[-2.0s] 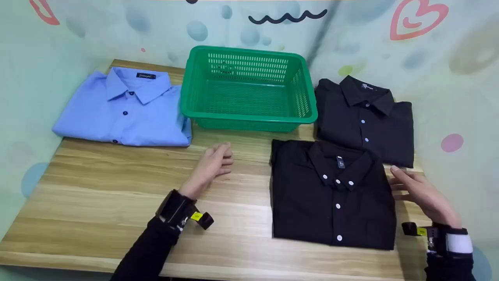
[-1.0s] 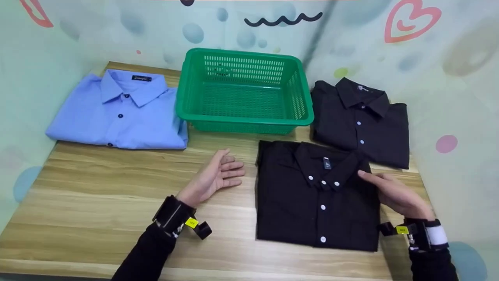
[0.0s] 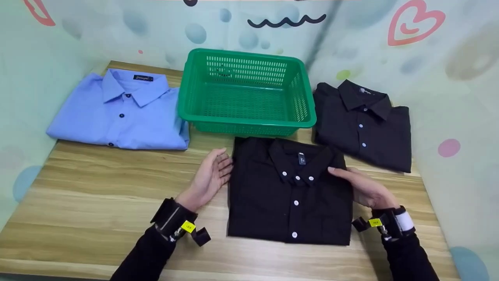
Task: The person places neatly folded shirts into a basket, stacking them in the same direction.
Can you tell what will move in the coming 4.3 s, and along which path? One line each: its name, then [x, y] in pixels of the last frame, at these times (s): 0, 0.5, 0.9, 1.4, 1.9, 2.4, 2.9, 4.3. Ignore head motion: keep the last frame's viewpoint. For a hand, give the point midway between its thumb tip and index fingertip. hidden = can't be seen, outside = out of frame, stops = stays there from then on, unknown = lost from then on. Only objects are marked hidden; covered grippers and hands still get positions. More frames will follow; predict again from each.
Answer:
black shirt with white buttons and button-down collar: [292, 191] [283, 190] [275, 192] [275, 193] [276, 191] [277, 188] [277, 188] [269, 163]
left hand: [225, 147] [229, 149] [237, 155] [244, 161] [241, 161] [240, 160] [240, 161] [228, 139]
right hand: [323, 168] [318, 167] [317, 171] [307, 176] [308, 172] [311, 169] [312, 169] [309, 144]

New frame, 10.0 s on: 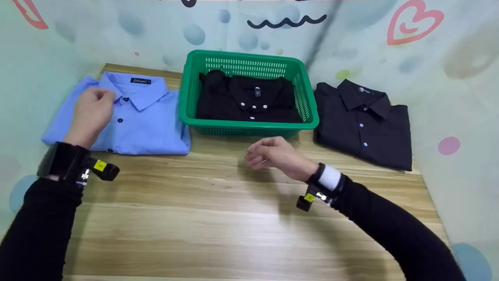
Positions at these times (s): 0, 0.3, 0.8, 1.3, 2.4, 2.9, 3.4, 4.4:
light blue folded shirt: [120, 117] [120, 117] [120, 117] [120, 117] [125, 150] [129, 150] [135, 162] [157, 177]
left hand: [110, 85] [77, 100] [76, 108] [81, 108] [86, 128] [87, 111] [102, 129] [127, 143]
right hand: [248, 146] [228, 151] [200, 144] [191, 138] [190, 163] [181, 171] [178, 178] [197, 165]

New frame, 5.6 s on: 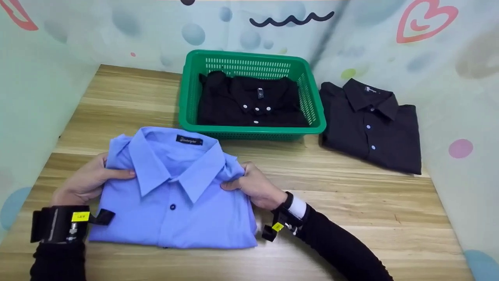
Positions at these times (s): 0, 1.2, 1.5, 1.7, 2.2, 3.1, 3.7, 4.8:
light blue folded shirt: [175, 197] [211, 167] [212, 167] [215, 164] [231, 149] [251, 114] [253, 95] [251, 100]
left hand: [136, 165] [158, 139] [160, 137] [163, 134] [183, 119] [201, 75] [204, 54] [207, 68]
right hand: [219, 178] [255, 140] [255, 141] [258, 140] [280, 134] [299, 93] [298, 68] [293, 89]

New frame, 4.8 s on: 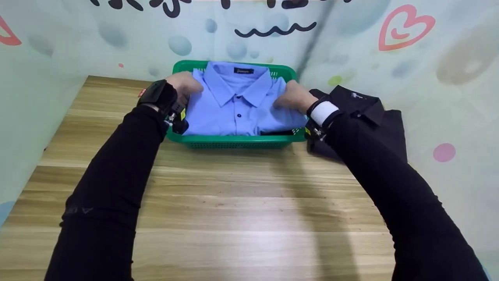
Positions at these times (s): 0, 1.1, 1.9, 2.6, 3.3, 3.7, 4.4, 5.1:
dark gray shirt with blue buttons: [366, 128] [366, 128] [366, 128] [366, 128] [356, 140] [350, 150] [350, 172] [351, 172]
left hand: [194, 78] [225, 84] [294, 151] [312, 146] [318, 148] [313, 153] [306, 160] [303, 140]
right hand: [279, 97] [298, 103] [374, 131] [404, 150] [398, 156] [398, 169] [399, 183] [397, 164]

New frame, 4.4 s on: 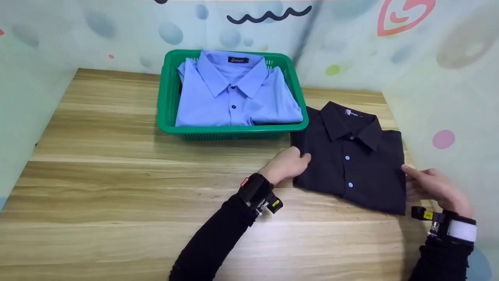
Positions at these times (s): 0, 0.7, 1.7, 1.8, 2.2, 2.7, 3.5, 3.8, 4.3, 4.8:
dark gray shirt with blue buttons: [349, 159] [349, 159] [350, 156] [349, 156] [348, 157] [351, 160] [355, 158] [359, 154] [361, 150] [355, 150]
left hand: [303, 150] [301, 130] [303, 127] [304, 129] [312, 130] [331, 134] [334, 133] [337, 131] [334, 126] [320, 125]
right hand: [399, 170] [397, 151] [379, 151] [378, 151] [372, 153] [374, 155] [379, 151] [384, 148] [386, 145] [382, 143]

